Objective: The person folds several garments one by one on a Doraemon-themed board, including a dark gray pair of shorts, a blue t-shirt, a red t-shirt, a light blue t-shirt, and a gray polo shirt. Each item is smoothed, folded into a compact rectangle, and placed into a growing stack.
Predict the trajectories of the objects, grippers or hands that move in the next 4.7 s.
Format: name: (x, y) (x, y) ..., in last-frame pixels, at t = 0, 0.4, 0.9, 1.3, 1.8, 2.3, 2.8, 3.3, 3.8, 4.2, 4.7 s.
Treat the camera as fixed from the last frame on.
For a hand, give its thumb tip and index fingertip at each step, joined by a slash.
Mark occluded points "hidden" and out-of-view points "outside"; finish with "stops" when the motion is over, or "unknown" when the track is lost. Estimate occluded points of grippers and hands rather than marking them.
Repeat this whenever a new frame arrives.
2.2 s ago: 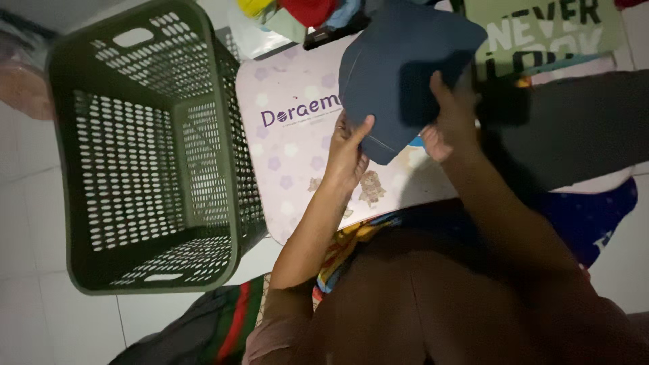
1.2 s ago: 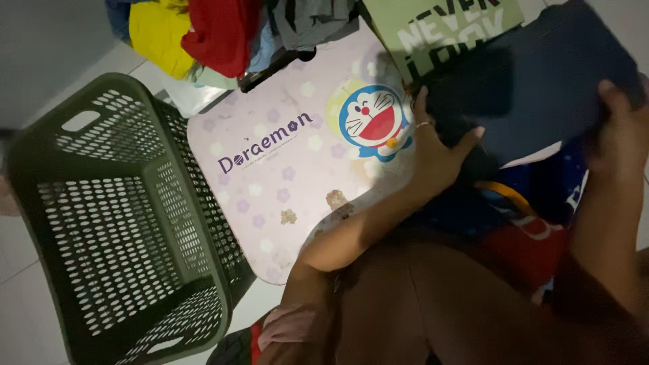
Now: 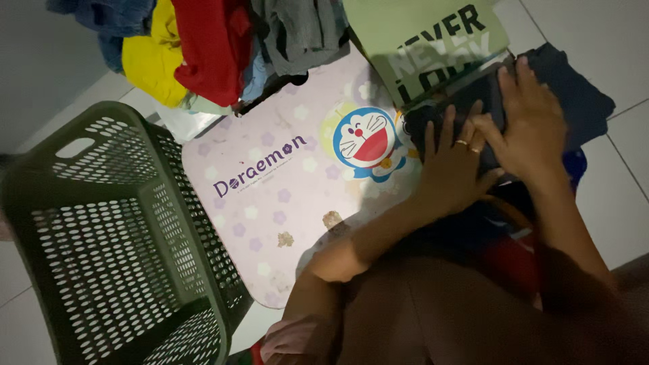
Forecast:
folded dark blue denim shorts: (522, 109) (512, 129) (513, 138) (499, 138) (396, 230) stops
red shorts with white print: (213, 51) (213, 51) (213, 51) (213, 51) (213, 51) (225, 73) (263, 91) (291, 157) (300, 169) (296, 189) (268, 173)
left hand: (500, 175)/(485, 117) (493, 182)/(444, 107) (479, 200)/(445, 120) (460, 191)/(442, 119) (289, 116)/(274, 104) (231, 116)/(216, 102) (229, 123)/(227, 109) (276, 195)/(235, 167) (293, 160)/(281, 137) (293, 183)/(279, 165) (200, 177)/(188, 168)
right hand: (474, 116)/(504, 70) (500, 105)/(538, 59) (492, 109)/(537, 68) (486, 97)/(530, 54) (320, 115)/(313, 87) (251, 81)/(237, 78) (275, 149)/(274, 144) (309, 219)/(307, 216) (304, 165)/(297, 147) (302, 182)/(303, 158) (311, 168)/(306, 145)

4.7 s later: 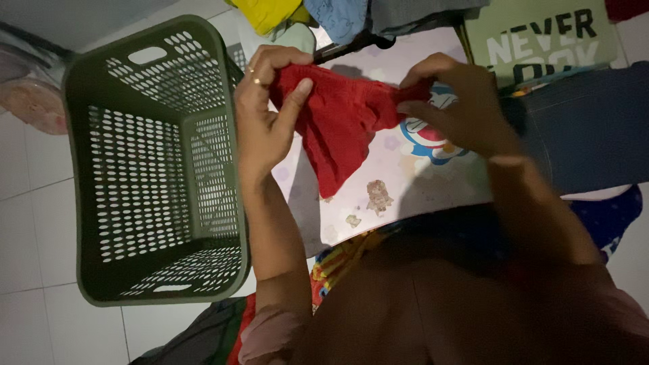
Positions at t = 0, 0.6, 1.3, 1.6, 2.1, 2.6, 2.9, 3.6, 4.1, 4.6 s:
red shorts with white print: (340, 117) (372, 85) (421, 106) (391, 154) (385, 154) (387, 155) (372, 148) (364, 147) (372, 147) (372, 141)
left hand: (309, 81)/(303, 67) (303, 72)/(265, 60) (400, 174)/(377, 140) (347, 191)/(333, 168) (308, 172)/(286, 160) (301, 142)/(292, 136) (283, 141)/(278, 139) (345, 162)/(319, 121) (384, 150)/(382, 113) (383, 147)/(370, 103)
right hand: (402, 111)/(408, 85) (465, 61)/(473, 41) (374, 47)/(368, 30) (299, 121)/(287, 116) (368, 84)/(370, 74) (412, 69)/(415, 68) (370, 55)/(373, 54) (368, 117)/(379, 77) (384, 66)/(392, 54) (383, 46)/(387, 45)

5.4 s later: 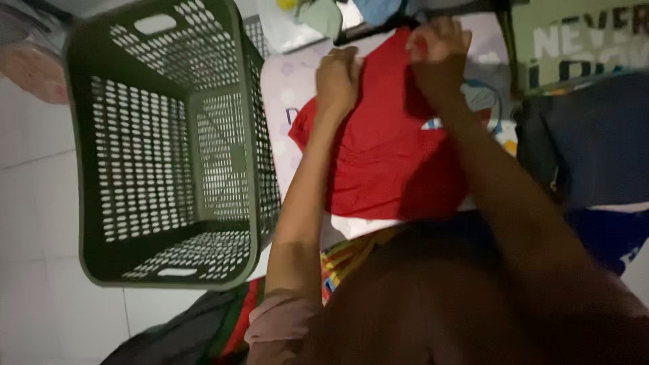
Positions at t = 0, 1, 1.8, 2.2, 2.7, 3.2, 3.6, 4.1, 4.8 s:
red shorts with white print: (383, 137) (392, 129) (386, 132) (386, 131) (388, 122) (381, 132) (380, 124) (371, 124) (368, 122)
left hand: (360, 62)/(354, 51) (384, 42)/(382, 22) (376, 130)/(349, 85) (379, 140)/(356, 97) (375, 152)/(355, 109) (407, 152)/(404, 108) (391, 128)/(374, 86) (376, 115)/(354, 79) (401, 193)/(386, 133)
right hand: (410, 44)/(415, 33) (408, 143)/(425, 95) (373, 107)/(379, 56) (383, 108)/(400, 59) (411, 137)/(428, 91) (442, 167)/(458, 147) (458, 126)/(473, 110) (455, 151)/(455, 130) (399, 173)/(412, 126)

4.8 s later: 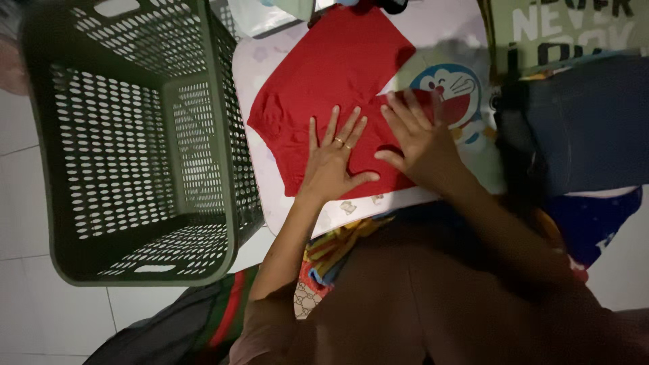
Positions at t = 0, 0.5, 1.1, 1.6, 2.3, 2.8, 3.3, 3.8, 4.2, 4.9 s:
red shorts with white print: (345, 106) (341, 104) (343, 107) (343, 107) (348, 105) (353, 104) stops
left hand: (381, 180)/(364, 117) (383, 177)/(356, 109) (392, 158)/(381, 105) (424, 100)/(433, 83) (433, 88)/(437, 79) (393, 100)/(393, 64) (329, 189)/(306, 160) (312, 191)/(302, 186) (360, 181)/(335, 129) (313, 150)/(280, 145)
right hand: (378, 160)/(390, 110) (375, 157)/(395, 101) (419, 117)/(446, 88) (423, 121)/(445, 100) (432, 128)/(449, 113) (442, 149)/(459, 109) (454, 171)/(445, 155) (453, 181)/(466, 169) (381, 169)/(380, 117) (378, 159)/(387, 103)

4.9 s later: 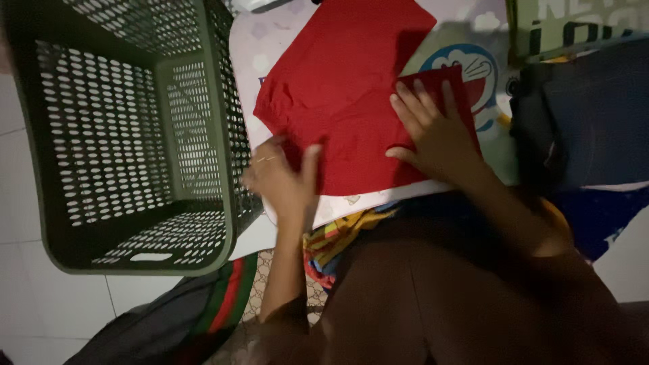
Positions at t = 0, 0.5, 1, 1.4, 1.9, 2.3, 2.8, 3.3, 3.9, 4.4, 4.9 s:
red shorts with white print: (363, 101) (363, 106) (365, 105) (366, 103) (366, 101) (362, 104) (368, 113) (373, 115) (349, 89) (346, 85) (349, 81)
left hand: (316, 148)/(282, 141) (312, 159)/(284, 146) (316, 160)/(297, 140) (315, 164)/(290, 138) (374, 184)/(328, 121) (368, 206)/(339, 142) (344, 215)/(332, 206) (332, 204)/(325, 203) (255, 123)/(251, 120) (258, 113)/(260, 105) (337, 117)/(301, 81)
right hand: (385, 157)/(396, 99) (386, 157)/(396, 98) (383, 157)/(399, 97) (377, 162)/(397, 102) (392, 159)/(413, 97) (411, 169)/(427, 110) (453, 203)/(442, 162) (490, 198)/(485, 182) outside outside (323, 115)/(305, 67)

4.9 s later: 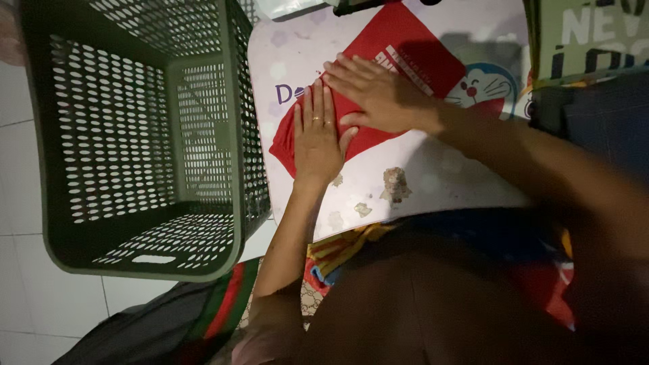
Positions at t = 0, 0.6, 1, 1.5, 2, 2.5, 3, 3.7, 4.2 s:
red shorts with white print: (370, 91) (370, 91) (370, 92) (375, 95) (391, 108) (406, 112) (407, 104) (408, 100) (408, 93)
left hand: (356, 126)/(323, 89) (373, 127)/(334, 78) (331, 129)/(293, 97) (323, 135)/(288, 110) (318, 141)/(304, 118) (358, 169)/(367, 139) (360, 114)/(353, 102) (361, 114)/(342, 99) (369, 109)/(350, 99)
right hand: (341, 123)/(327, 75) (368, 104)/(362, 47) (376, 104)/(378, 42) (378, 169)/(379, 128) (358, 192)/(343, 173) (413, 140)/(429, 132) (412, 110)/(448, 50) (385, 159)/(406, 96) (385, 130)/(386, 101)

